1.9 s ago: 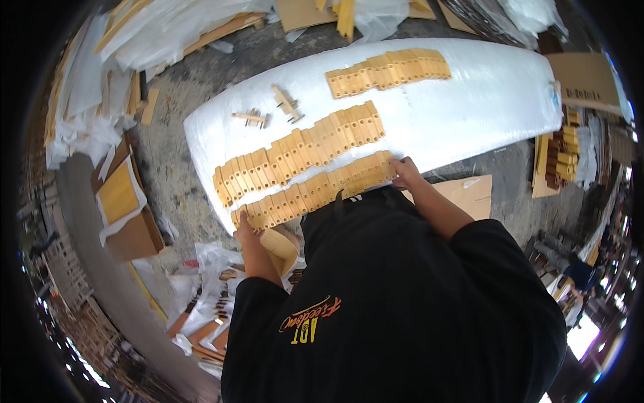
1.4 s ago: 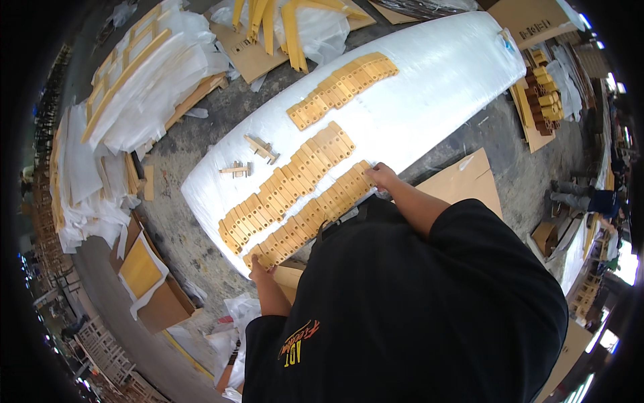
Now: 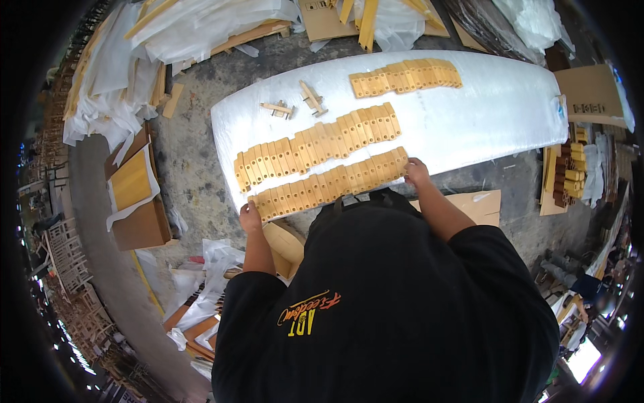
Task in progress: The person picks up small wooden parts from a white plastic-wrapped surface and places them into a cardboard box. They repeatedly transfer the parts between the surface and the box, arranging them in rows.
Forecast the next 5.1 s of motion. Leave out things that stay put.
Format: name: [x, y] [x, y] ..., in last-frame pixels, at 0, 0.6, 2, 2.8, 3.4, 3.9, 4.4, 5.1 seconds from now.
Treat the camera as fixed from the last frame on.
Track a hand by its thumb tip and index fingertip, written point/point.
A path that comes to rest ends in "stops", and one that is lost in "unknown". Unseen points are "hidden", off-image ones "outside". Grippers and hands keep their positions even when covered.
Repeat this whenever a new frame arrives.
pale wooden jig with metal pins: [312, 98] [312, 98] [368, 160] [384, 134] [448, 105] [461, 100] [474, 109] [483, 101]
tapered wooden block with holes: [392, 119] [392, 119] [399, 116] [414, 118] [478, 103] [496, 107] [481, 114] [483, 122]
left hand: [251, 195]/[247, 200] [248, 198]/[240, 199] [366, 177]/[356, 174] [386, 144]/[376, 138] [449, 117]/[435, 107] [463, 115]/[445, 91] [455, 100]/[445, 90] [458, 102]/[451, 84]
right hand: [403, 163]/[404, 159] [408, 159]/[412, 156] [389, 119]/[392, 120] [407, 122]/[406, 122] [460, 118]/[456, 97] [481, 123]/[480, 114] [469, 133]/[477, 107] [469, 121]/[468, 98]

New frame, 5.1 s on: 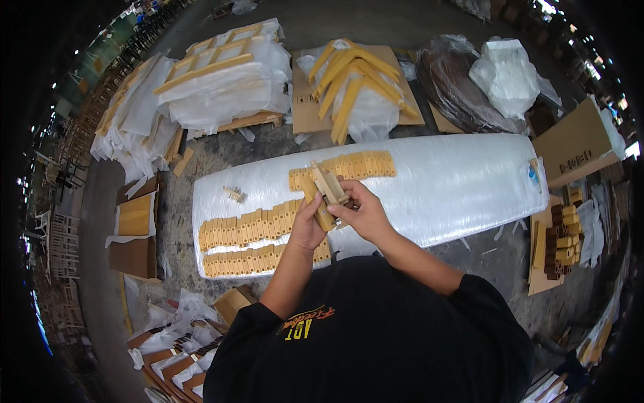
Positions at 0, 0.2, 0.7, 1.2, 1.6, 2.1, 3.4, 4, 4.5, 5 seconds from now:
pale wooden jig with metal pins: [329, 185] [326, 190] [351, 190] [354, 185] [376, 175] [345, 209] [354, 223] [378, 240] [356, 229] [320, 243]
tapered wooden block with holes: [318, 205] [317, 207] [343, 191] [344, 197] [323, 191] [315, 195] [326, 188] [370, 214] [362, 208] [392, 196]
left hand: [315, 190]/[326, 175] [302, 186]/[325, 174] [298, 185]/[324, 173] [347, 202]/[343, 202] [327, 194]/[323, 198] [330, 209]/[322, 191] [332, 195]/[329, 182] [366, 211]/[374, 214] [357, 215]/[360, 214] [324, 236]/[302, 225]
right hand: [330, 207]/[336, 185] [327, 212]/[332, 189] [349, 199]/[339, 185] [353, 204]/[350, 186] [373, 185]/[372, 178] [354, 219]/[352, 211] [355, 227]/[358, 224] [374, 232]/[379, 231] [356, 222]/[360, 222] [391, 203]/[394, 199]

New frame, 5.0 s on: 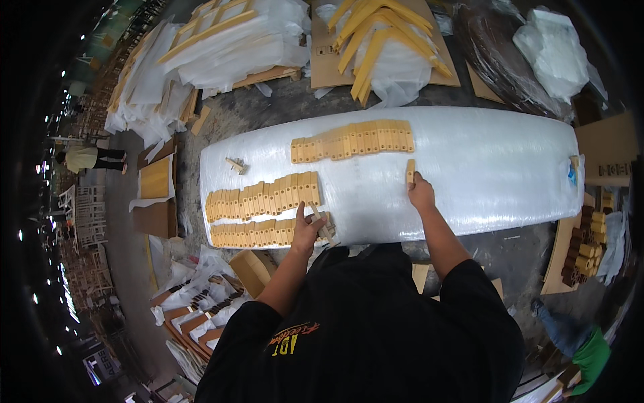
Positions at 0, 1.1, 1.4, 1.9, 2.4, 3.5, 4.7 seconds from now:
pale wooden jig with metal pins: [322, 223] [303, 237] [290, 248] [291, 238] [290, 241] [303, 195] [313, 194]
tapered wooden block with holes: [315, 188] [317, 188] [317, 186] [322, 186] [320, 190] [290, 212] [283, 217]
left hand: [326, 217]/[306, 201] [295, 221]/[295, 218] [278, 233]/[281, 231] [280, 224]/[283, 222] [278, 227]/[280, 225] [305, 199]/[306, 184] [293, 183]/[307, 166]
right hand: [409, 182]/[414, 176] [318, 190]/[329, 185] [318, 184]/[329, 178] [322, 174]/[332, 169] [321, 182]/[331, 176] [317, 209]/[313, 188] [310, 223]/[317, 205]

